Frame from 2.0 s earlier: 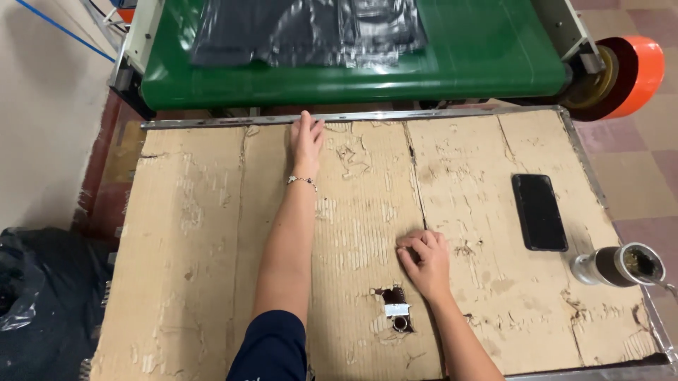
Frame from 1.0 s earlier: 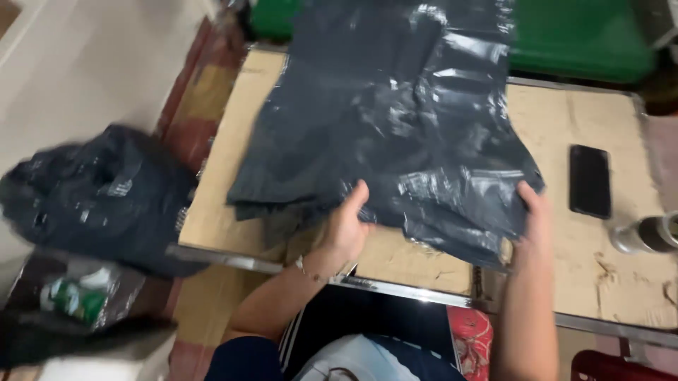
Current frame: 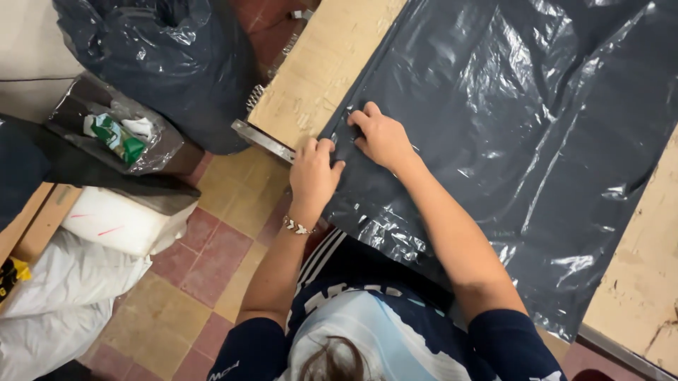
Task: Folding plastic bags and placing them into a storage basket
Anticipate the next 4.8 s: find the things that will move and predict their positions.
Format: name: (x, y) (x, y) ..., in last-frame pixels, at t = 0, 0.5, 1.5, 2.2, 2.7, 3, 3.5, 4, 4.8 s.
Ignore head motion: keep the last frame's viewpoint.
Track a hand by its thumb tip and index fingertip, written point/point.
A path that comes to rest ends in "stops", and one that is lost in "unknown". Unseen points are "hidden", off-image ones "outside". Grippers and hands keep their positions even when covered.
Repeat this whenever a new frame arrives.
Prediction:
stack of black plastic bags: (514, 127) (505, 119) (507, 123) (503, 130) (506, 129) (503, 132) (493, 137) (486, 137) (492, 138)
left hand: (342, 166)/(329, 152) (350, 163)/(342, 163) (372, 155)/(368, 154) (379, 150)/(368, 140) (396, 131)/(384, 125) (384, 123)/(382, 123) (360, 126)/(351, 125) (363, 147)/(354, 143) (372, 139)/(368, 145)
right hand: (359, 143)/(356, 126) (361, 135)/(368, 138) (384, 151)/(382, 149) (378, 150)/(383, 151) (375, 149)/(380, 152) (373, 149)/(380, 151) (381, 153)/(378, 135) (377, 143)/(377, 138) (376, 142)/(376, 144)

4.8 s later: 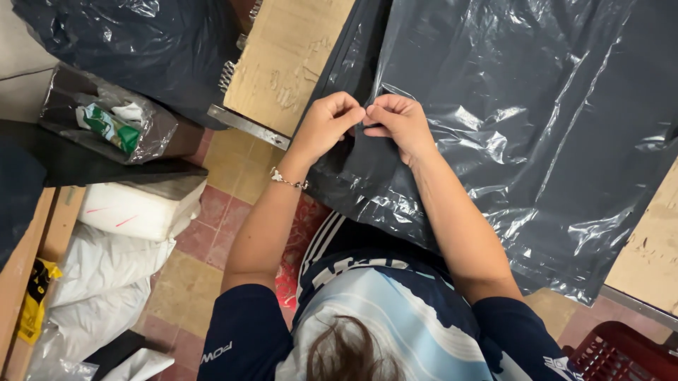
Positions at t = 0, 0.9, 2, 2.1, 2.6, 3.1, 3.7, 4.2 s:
stack of black plastic bags: (503, 90) (499, 92) (514, 88) (511, 88) (499, 88) (487, 92) (536, 66) (532, 55)
left hand: (362, 108)/(358, 115) (363, 106)/(361, 105) (357, 147)/(348, 107) (348, 153)/(338, 123) (331, 148)/(339, 152) (320, 150)/(301, 158) (309, 141)/(298, 120) (343, 105)/(318, 106)
right hand: (366, 109)/(368, 111) (367, 113)/(367, 113) (368, 108)/(368, 109) (366, 102)/(362, 106) (358, 91)/(357, 55) (359, 86)/(360, 49) (512, 145)/(549, 121) (567, 203)/(592, 212)

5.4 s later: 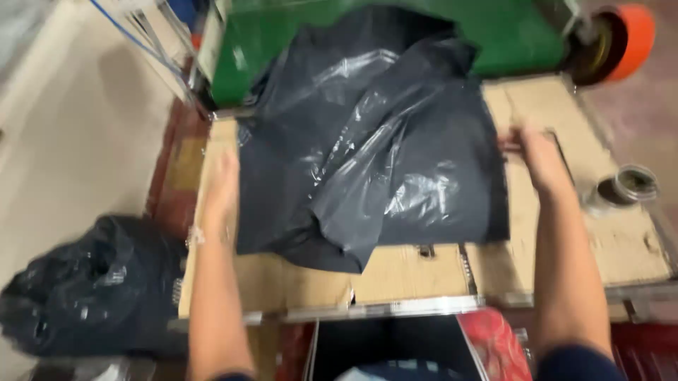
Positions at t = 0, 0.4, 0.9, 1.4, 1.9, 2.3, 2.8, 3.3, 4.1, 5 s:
stack of black plastic bags: (369, 148) (362, 146) (371, 198) (374, 194) (369, 189) (375, 193) (380, 191) (367, 201) (382, 217) (370, 209)
left hand: (218, 154)/(226, 150) (271, 220)/(242, 214) (246, 297)/(240, 299) (280, 320)/(268, 320) (268, 321)/(263, 314) (275, 160)/(268, 186) (270, 141)/(261, 141) (321, 161)/(305, 143) (322, 178)/(320, 163) (452, 190)/(452, 173)
right hand: (532, 124)/(504, 126) (488, 207)/(496, 217) (507, 254)/(526, 247) (337, 201)/(337, 196) (327, 111)/(333, 109) (315, 223)/(315, 191) (326, 207)/(325, 186) (437, 129)/(458, 110) (473, 143)/(471, 145) (448, 110)/(451, 108)

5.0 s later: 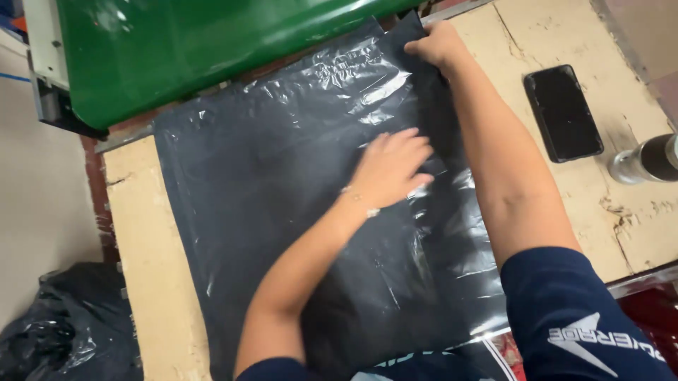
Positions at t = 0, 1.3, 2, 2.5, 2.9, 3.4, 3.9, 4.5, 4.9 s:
stack of black plastic bags: (334, 217) (343, 232) (357, 234) (340, 235) (346, 238) (350, 234) (345, 226) (377, 218) (355, 238)
left hand: (429, 180)/(426, 154) (147, 214)/(153, 200) (199, 184)/(200, 181) (179, 298)/(182, 296) (258, 300)/(256, 283) (306, 250)/(275, 222) (251, 304)/(252, 293) (292, 248)/(315, 251) (275, 246)/(265, 252)
right hand: (406, 50)/(408, 45) (478, 119)/(446, 128) (417, 108)/(416, 94) (489, 207)/(481, 202) (436, 270)/(443, 253) (375, 209)/(378, 175) (349, 279)/(342, 248) (414, 254)/(398, 254) (437, 236)/(441, 205)

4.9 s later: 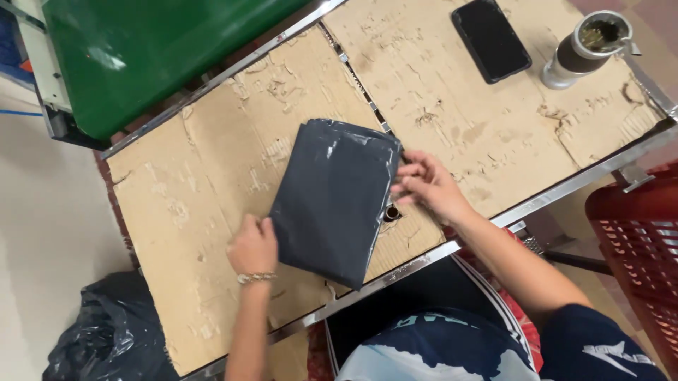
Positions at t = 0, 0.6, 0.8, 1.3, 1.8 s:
stack of black plastic bags: (334, 199) (329, 196) (328, 195) (334, 202) (434, 277)
left hand: (266, 220)/(259, 228) (370, 228)/(336, 201) (372, 230)/(334, 201) (309, 172)/(275, 156) (384, 271)/(373, 264)
right hand: (403, 181)/(405, 154) (383, 157)/(385, 156) (386, 163)/(385, 149) (395, 202)/(402, 157) (450, 250)/(445, 224)

